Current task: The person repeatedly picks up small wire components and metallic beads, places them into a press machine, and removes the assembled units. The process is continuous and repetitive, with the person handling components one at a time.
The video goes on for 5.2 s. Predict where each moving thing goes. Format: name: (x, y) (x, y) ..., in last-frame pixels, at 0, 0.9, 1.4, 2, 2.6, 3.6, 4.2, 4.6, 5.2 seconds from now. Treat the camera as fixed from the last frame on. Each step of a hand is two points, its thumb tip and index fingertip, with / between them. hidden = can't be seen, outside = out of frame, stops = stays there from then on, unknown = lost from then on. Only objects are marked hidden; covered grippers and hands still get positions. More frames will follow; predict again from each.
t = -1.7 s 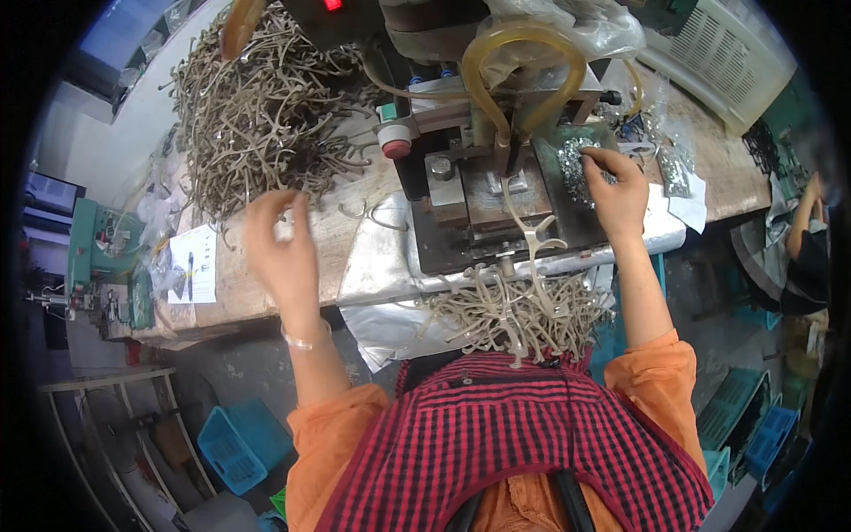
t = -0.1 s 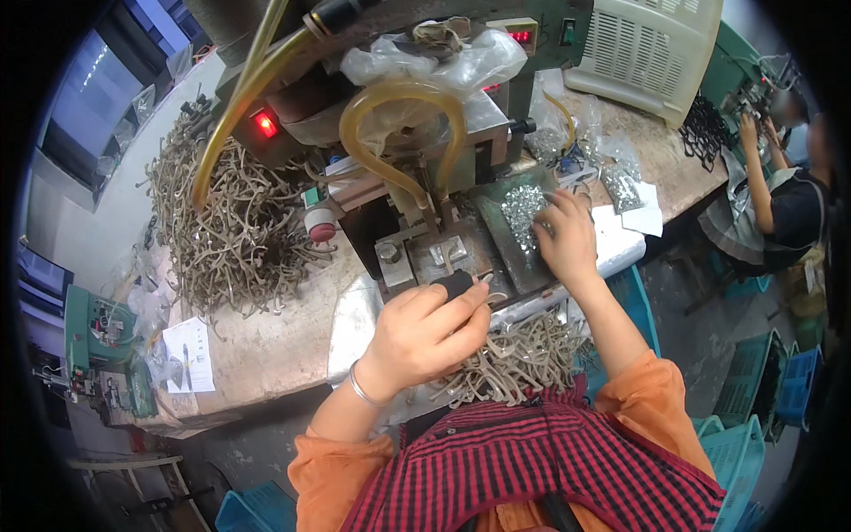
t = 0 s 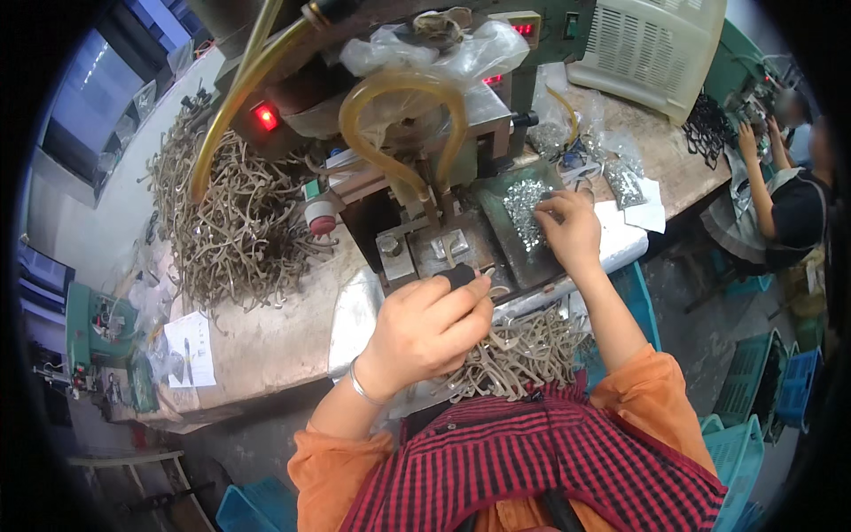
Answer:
beige Y-shaped strap: hidden (323, 220) (309, 254) (290, 250) (431, 307) (432, 307) (422, 287) (415, 291) (499, 292)
left hand: (468, 311)/(486, 303) (307, 236)/(307, 235) (311, 260)/(310, 258) (311, 244)/(301, 222) (441, 275)/(470, 274) (443, 276)/(474, 273) (454, 270)/(475, 262) (444, 274)/(466, 263) (477, 272)/(509, 265)
right hand: (543, 213)/(548, 205) (534, 218)/(536, 210) (485, 217)/(483, 191) (449, 245)/(461, 185) (547, 256)/(547, 241) (548, 254)/(549, 242) (538, 240)/(544, 240) (532, 239)/(537, 240) (545, 218)/(548, 215)

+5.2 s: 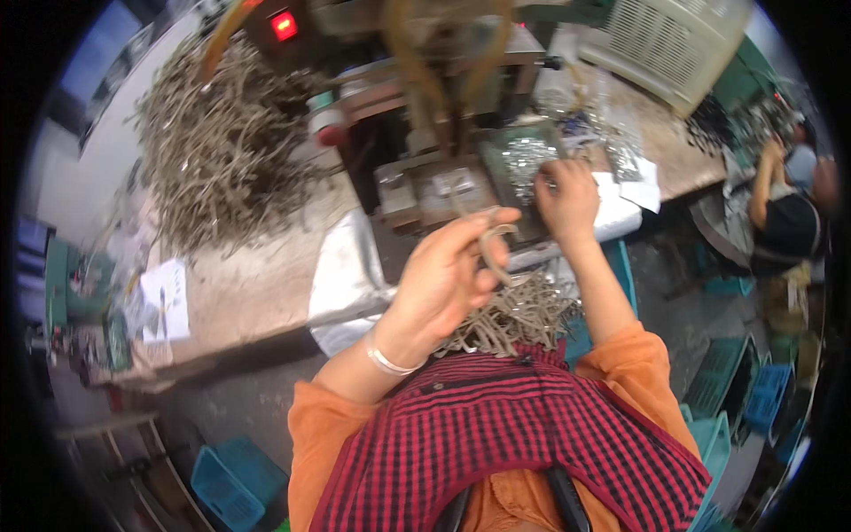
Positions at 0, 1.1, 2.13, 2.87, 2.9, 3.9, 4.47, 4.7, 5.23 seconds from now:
beige Y-shaped strap: hidden (305, 181) (270, 185) (484, 228) (485, 227) (479, 240) hidden hidden hidden
beige Y-shaped strap: hidden hidden hidden hidden hidden (329, 211) (334, 165) (331, 152) (455, 263)
left hand: (477, 214)/(508, 212) (297, 193)/(299, 184) (268, 186)/(263, 187) (472, 248)/(482, 238) (471, 247)/(481, 237) (324, 220)/(322, 218) (315, 174)/(301, 164) (334, 159)/(305, 147) (439, 249)/(446, 258)
right hand: (540, 176)/(544, 172) (539, 178)/(534, 166) (450, 174)/(456, 128) (512, 156)/(515, 148) (505, 154)/(507, 146) (552, 193)/(549, 187) (450, 176)/(465, 126) (447, 177)/(462, 131) (682, 44)/outside

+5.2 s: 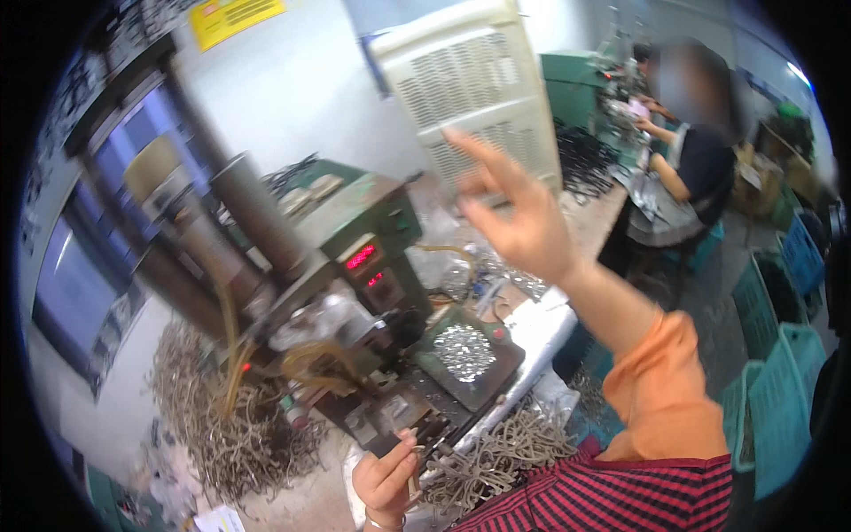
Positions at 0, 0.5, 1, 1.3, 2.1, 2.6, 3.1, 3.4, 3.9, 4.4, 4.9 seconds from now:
beige Y-shaped strap: (415, 459) (422, 447) (430, 423) (427, 423) (419, 433) (419, 433) hidden hidden hidden hidden hidden
beige Y-shaped strap: hidden hidden hidden hidden hidden hidden (300, 429) (305, 433) (435, 421) (430, 428) (428, 429)
left hand: (409, 451)/(410, 457) (412, 447)/(417, 445) (422, 451)/(429, 438) (427, 449)/(431, 437) (323, 421)/(319, 428) (319, 442)/(311, 433) (276, 431)/(275, 424) (316, 437)/(294, 432) (433, 444)/(434, 433) (424, 455)/(424, 448) (307, 426)/(309, 426)
right hand: (464, 213)/(451, 151) (508, 351)/(502, 340) (475, 356)/(476, 355) (474, 340)/(471, 335) (456, 346)/(452, 340) (406, 383)/(403, 366) (386, 407)/(383, 362) (400, 406)/(394, 364) (472, 341)/(473, 335) (464, 334)/(462, 327) (470, 351)/(469, 346)

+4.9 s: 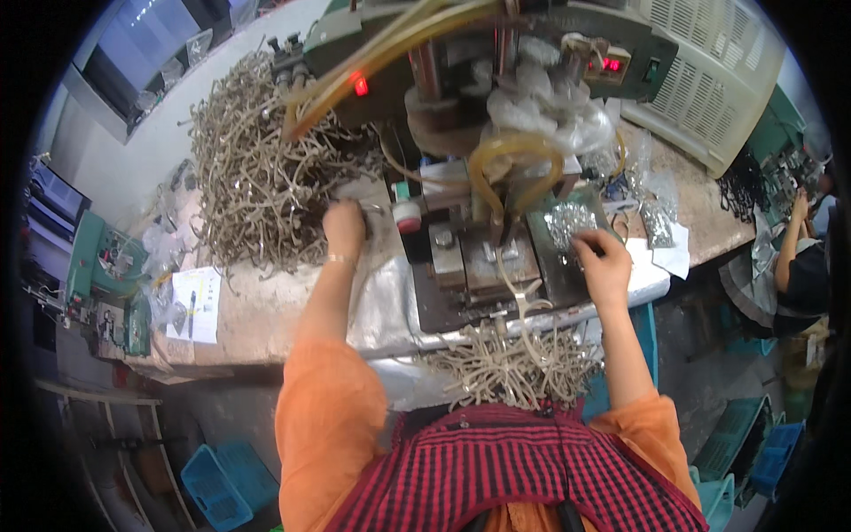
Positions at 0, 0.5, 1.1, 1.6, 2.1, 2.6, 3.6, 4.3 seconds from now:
beige Y-shaped strap: (364, 207) (338, 229) (497, 304) (542, 296) (470, 293) (470, 293) hidden hidden
beige Y-shaped strap: hidden hidden hidden hidden hidden (313, 237) (460, 288) (509, 296)
left hand: (352, 215)/(353, 216) (338, 228)/(337, 225) (491, 319)/(497, 323) (518, 320)/(536, 313) (375, 272)/(375, 259) (319, 245)/(309, 245) (469, 300)/(461, 297) (512, 305)/(526, 297)
right hand: (578, 243)/(578, 236) (516, 236)/(528, 199) (552, 243)/(551, 222) (591, 236)/(595, 233) (561, 233)/(563, 230) (576, 249)/(575, 241) (530, 249)/(534, 210) (565, 234)/(562, 223)

